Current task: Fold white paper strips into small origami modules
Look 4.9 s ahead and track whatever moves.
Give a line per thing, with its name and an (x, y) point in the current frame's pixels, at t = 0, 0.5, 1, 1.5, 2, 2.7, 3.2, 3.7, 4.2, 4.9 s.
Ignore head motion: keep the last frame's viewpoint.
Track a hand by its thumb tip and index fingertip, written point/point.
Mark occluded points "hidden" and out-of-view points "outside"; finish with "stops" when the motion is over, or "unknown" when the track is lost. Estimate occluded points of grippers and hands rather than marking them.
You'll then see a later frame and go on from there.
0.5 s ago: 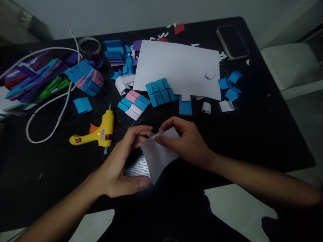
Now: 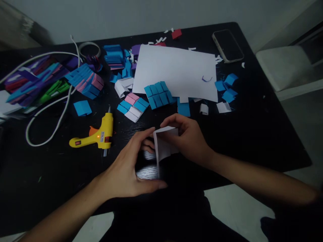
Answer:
small folded white paper sheet: (164, 147) (151, 149) (150, 145) (154, 144) (153, 146) (154, 147) (158, 145) (152, 145) (153, 145) (153, 153)
left hand: (162, 180)/(155, 128) (149, 145)/(146, 132) (144, 146)/(141, 136) (151, 180)/(155, 172) (164, 169)/(163, 147) (165, 169)/(165, 149) (164, 169)/(162, 150) (162, 169)/(163, 152) (159, 170)/(163, 150) (138, 149)/(140, 134)
right hand: (155, 135)/(161, 127) (149, 143)/(158, 130) (158, 138)/(155, 133) (164, 141)/(165, 135) (165, 144)/(164, 147) (171, 149)/(161, 144) (165, 149)/(157, 137) (171, 153)/(161, 144) (172, 155)/(161, 144) (174, 154)/(157, 148)

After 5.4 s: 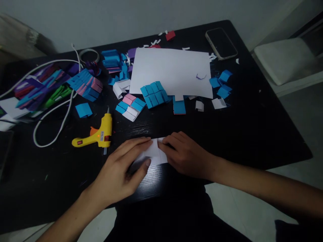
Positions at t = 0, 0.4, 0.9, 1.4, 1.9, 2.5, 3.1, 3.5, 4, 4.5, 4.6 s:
small folded white paper sheet: (153, 152) (155, 151) (156, 151) (156, 151) (151, 158) (156, 166) (152, 163) (142, 142) (144, 144) (146, 146) (146, 146)
left hand: (146, 160)/(153, 144) (144, 163)/(155, 147) (146, 162)/(155, 148) (152, 167)/(156, 148) (143, 153)/(146, 141) (153, 161)/(151, 151) (151, 158)/(153, 157) (142, 138)/(141, 139) (144, 139)/(145, 136) (147, 141)/(146, 141) (147, 141)/(147, 141)
right hand: (168, 150)/(158, 145) (168, 150)/(158, 144) (167, 149)/(158, 142) (161, 148)/(156, 135) (162, 150)/(158, 145) (159, 165)/(157, 147) (156, 160)/(156, 149) (144, 140)/(145, 133) (146, 141)/(147, 134) stops

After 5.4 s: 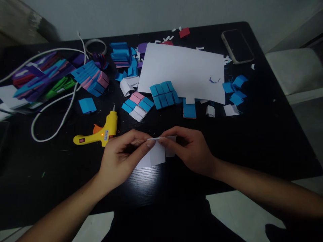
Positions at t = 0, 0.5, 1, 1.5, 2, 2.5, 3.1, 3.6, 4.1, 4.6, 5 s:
small folded white paper sheet: (155, 152) (156, 155) (155, 156) (153, 153) (156, 156) (156, 159) (156, 163) (155, 166) (152, 160) (155, 161) (155, 161)
left hand: (152, 142)/(154, 142) (154, 144)/(154, 146) (152, 144)/(153, 145) (148, 140)/(150, 143) (152, 143)/(153, 146) (151, 145)/(154, 146) (153, 146)/(154, 147) (155, 150)/(156, 152) (149, 144)/(150, 146) (150, 143)/(150, 148) (147, 142)/(148, 148)
right hand: (159, 143)/(157, 141) (158, 145)/(157, 143) (161, 143)/(160, 142) (160, 139)/(158, 140) (161, 141)/(160, 143) (159, 145)/(158, 145) (157, 147)/(157, 147) (158, 151)/(159, 151) (159, 145)/(159, 142) stops

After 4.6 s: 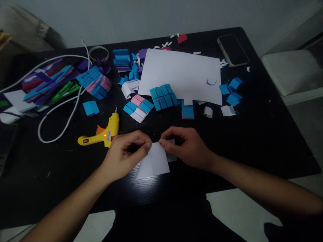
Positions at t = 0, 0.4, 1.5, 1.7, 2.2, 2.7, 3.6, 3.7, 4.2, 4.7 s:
small folded white paper sheet: (155, 160) (156, 160) (156, 161) (157, 162) (155, 155) (159, 147) (155, 143) (158, 145) (161, 138) (159, 138)
left hand: (150, 143)/(150, 147) (148, 141)/(148, 147) (148, 145)/(148, 150) (147, 143)/(148, 150) (146, 141)/(145, 146) (152, 155)/(153, 123) (159, 156)/(158, 124) (160, 158)/(161, 127) (155, 145)/(155, 125) (160, 143)/(156, 136)
right hand: (159, 143)/(160, 144) (159, 142)/(159, 143) (159, 144)/(159, 145) (160, 143)/(160, 145) (162, 135)/(158, 134) (161, 139)/(162, 129) (163, 134)/(162, 129) (163, 134)/(164, 131) (166, 131)/(162, 125) (161, 135)/(163, 126)

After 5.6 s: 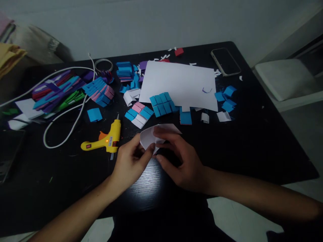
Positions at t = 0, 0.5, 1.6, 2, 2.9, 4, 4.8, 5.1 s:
small folded white paper sheet: (154, 136) (159, 133) (166, 131) (165, 132) (157, 132) (158, 131) (155, 131) (153, 132)
left hand: (154, 146)/(153, 144) (154, 149)/(156, 157) (152, 151)/(157, 142) (150, 149)/(153, 145) (151, 143)/(150, 142) (153, 143)/(151, 146) (151, 142)/(145, 140) (151, 139)/(144, 138)
right hand: (160, 159)/(156, 136) (162, 150)/(162, 131) (165, 142)/(164, 142) (164, 142)/(163, 142) (163, 146)/(159, 135) (163, 144)/(159, 143) (164, 155)/(149, 144) (163, 158)/(145, 147)

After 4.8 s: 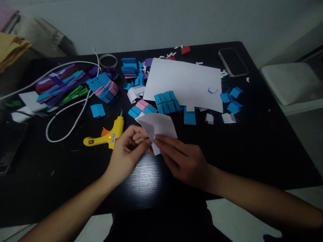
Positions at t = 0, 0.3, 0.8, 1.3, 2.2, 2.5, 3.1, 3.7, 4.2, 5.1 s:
small folded white paper sheet: (159, 130) (157, 130) (153, 146) (167, 156) (158, 168) (159, 173) (154, 169) (153, 170) (154, 177) (153, 174)
left hand: (154, 140)/(148, 138) (155, 138)/(148, 136) (147, 140)/(147, 146) (154, 150)/(157, 143) (151, 151)/(156, 150) (151, 155)/(159, 152) (151, 150)/(156, 150) (152, 149)/(153, 145) (154, 156)/(148, 149) (148, 154)/(147, 147)
right hand: (167, 155)/(153, 142) (166, 157)/(149, 146) (172, 133)/(167, 124) (177, 143)/(158, 138) (162, 145)/(154, 136) (160, 147)/(152, 140) (162, 150)/(153, 141) (161, 149)/(154, 143) (166, 170)/(149, 168) (165, 166)/(157, 153)

